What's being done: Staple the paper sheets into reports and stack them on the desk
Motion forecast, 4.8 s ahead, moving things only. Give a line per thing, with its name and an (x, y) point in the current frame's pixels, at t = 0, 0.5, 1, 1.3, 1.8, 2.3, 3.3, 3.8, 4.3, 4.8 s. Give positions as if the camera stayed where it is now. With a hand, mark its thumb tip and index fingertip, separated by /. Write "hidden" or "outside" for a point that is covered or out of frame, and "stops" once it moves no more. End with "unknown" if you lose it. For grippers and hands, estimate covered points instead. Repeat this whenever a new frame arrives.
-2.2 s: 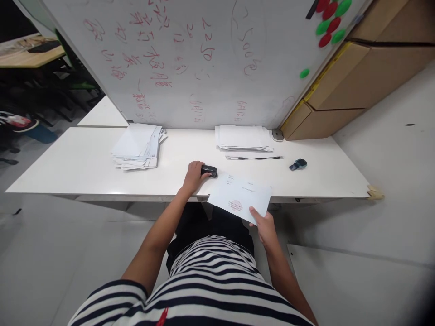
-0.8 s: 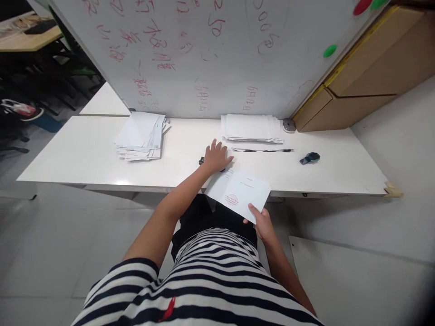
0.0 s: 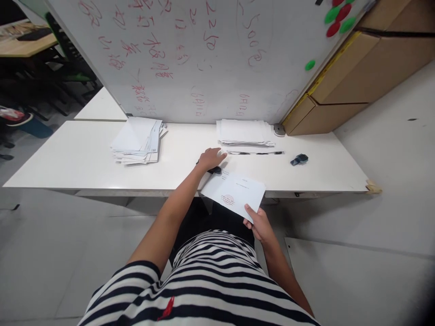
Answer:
black stapler: (214, 169) (214, 171) (214, 171) (206, 164) stops
paper sheets with red stamp: (233, 193) (236, 193) (258, 192) (255, 188) (219, 181) (227, 179) (222, 183) (225, 188) (229, 188) (245, 133)
left hand: (226, 154)/(221, 150) (225, 155)/(220, 152) (225, 155)/(220, 153) (216, 151)/(220, 151) (195, 179)/(193, 177) (202, 185)/(198, 186) (206, 183)/(205, 180) (207, 183)/(207, 182) (201, 176)/(205, 178) (208, 176)/(198, 159)
right hand: (245, 204)/(244, 211) (251, 205)/(250, 212) (277, 206)/(275, 211) (271, 207)/(266, 209) (246, 191)/(240, 197) (242, 183)/(243, 177) (236, 189)/(234, 188) (243, 193)/(241, 191) (246, 194)/(243, 191) (256, 134)/(257, 133)

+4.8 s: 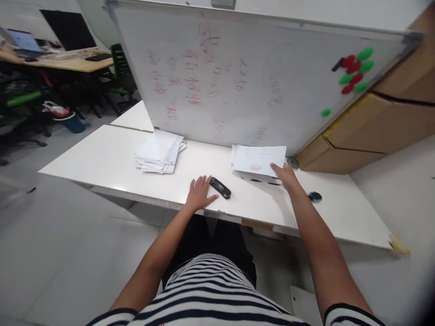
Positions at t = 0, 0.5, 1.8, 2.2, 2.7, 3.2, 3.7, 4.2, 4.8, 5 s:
paper sheets with PONY logo: (157, 148) (157, 148) (160, 146) (161, 146) (161, 146) (161, 145) (160, 144) (160, 146) (235, 189) (238, 196)
left hand: (218, 196)/(211, 177) (217, 198)/(210, 180) (168, 158)/(153, 151) (159, 158)/(157, 154) (168, 160)/(158, 155) (163, 158)/(157, 155) (158, 156)/(158, 157) (155, 152)/(156, 156) (214, 190)/(202, 186) (208, 181)/(201, 183)
right hand: (271, 164)/(272, 163) (265, 168)/(280, 159) (248, 188)/(255, 180) unknown

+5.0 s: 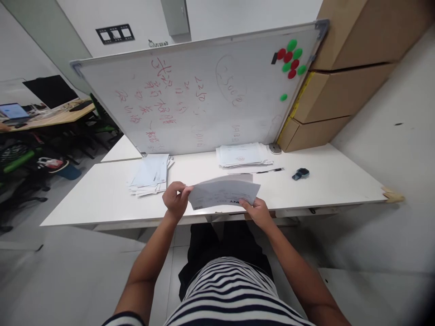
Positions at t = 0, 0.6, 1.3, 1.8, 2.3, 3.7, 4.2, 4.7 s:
paper sheets with PONY logo: (224, 193) (221, 197) (224, 200) (246, 212) (248, 209) (241, 209) (238, 207) (237, 208)
left hand: (190, 187)/(185, 190) (203, 199)/(200, 194) (207, 203)/(206, 200) (211, 200)/(208, 192) (214, 193)/(211, 187) (214, 193)/(211, 187) (214, 194)/(213, 187) (213, 182)/(215, 184)
right hand: (240, 200)/(238, 193) (237, 199)/(237, 194) (243, 207)/(241, 206) (266, 218)/(263, 214) (268, 215)/(266, 211) (261, 215)/(259, 211) (257, 212)/(255, 209) (256, 214)/(254, 212)

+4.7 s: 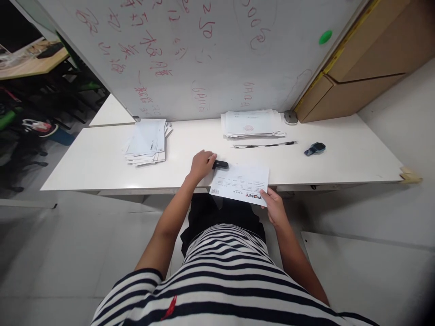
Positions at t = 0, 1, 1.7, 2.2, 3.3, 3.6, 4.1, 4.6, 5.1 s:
black stapler: (220, 165) (206, 162) (220, 165) (217, 165) (214, 162) (214, 163) (215, 162) (215, 162) (208, 158)
paper sheets with PONY logo: (240, 183) (241, 184) (240, 184) (240, 183) (250, 182) stops
left hand: (216, 154)/(217, 156) (234, 151)/(229, 148) (232, 150)/(227, 150) (218, 166)/(216, 159) (212, 166)/(209, 161) (212, 166)/(209, 160) (212, 165)/(209, 160) (212, 165)/(209, 160) (208, 163)/(203, 158)
right hand: (260, 190)/(257, 187) (260, 190)/(258, 187) (260, 190)/(257, 188) (262, 190)/(259, 187) (271, 190)/(269, 186) stops

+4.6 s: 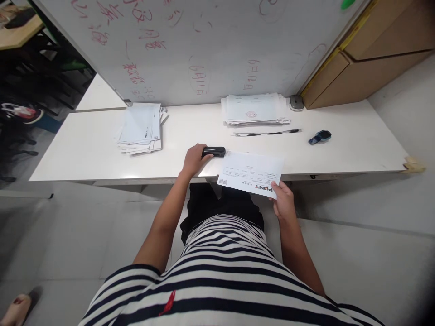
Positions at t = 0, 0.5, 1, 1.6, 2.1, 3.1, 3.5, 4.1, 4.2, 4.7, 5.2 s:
paper sheets with PONY logo: (250, 173) (250, 174) (259, 122) (254, 108) stops
blank white paper sheets: (141, 123) (141, 123) (141, 123) (141, 123) (141, 123) (136, 124) (141, 123) (143, 123) (145, 123) (201, 129) (228, 151)
left hand: (212, 154)/(208, 149) (207, 152)/(202, 147) (207, 151)/(202, 149) (210, 153)/(205, 148) (177, 135)/(173, 130) (131, 133)/(131, 135) (159, 143)/(148, 136) (140, 131)/(142, 135) (139, 129)/(140, 131) (166, 132)/(162, 133) (194, 151)/(192, 150)
right hand: (271, 182)/(269, 178) (272, 182)/(270, 178) (279, 126)/(279, 127) (255, 134)/(266, 121) (254, 142)/(260, 133) (254, 141)/(260, 133) unknown

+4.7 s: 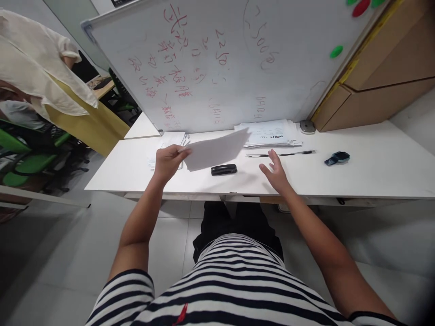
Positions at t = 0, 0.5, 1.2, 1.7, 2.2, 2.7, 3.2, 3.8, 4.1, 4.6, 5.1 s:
blank white paper sheets: (216, 149) (240, 168) (236, 173) (228, 182) (253, 188) (265, 190) (254, 192) stops
left hand: (189, 151)/(186, 152) (210, 167)/(208, 166) (221, 179)/(219, 177) (219, 184)/(216, 181) (226, 184)/(226, 182) (227, 172)/(225, 167) (228, 174)/(227, 168) (231, 161)/(231, 165) (244, 158)/(242, 157) stops
right hand: (262, 163)/(272, 147) (260, 169)/(260, 168) (250, 180)/(248, 178) (248, 190)/(243, 186) (267, 200)/(266, 199) (282, 200)/(281, 196) (272, 198)/(270, 196) (269, 196)/(266, 193) stops

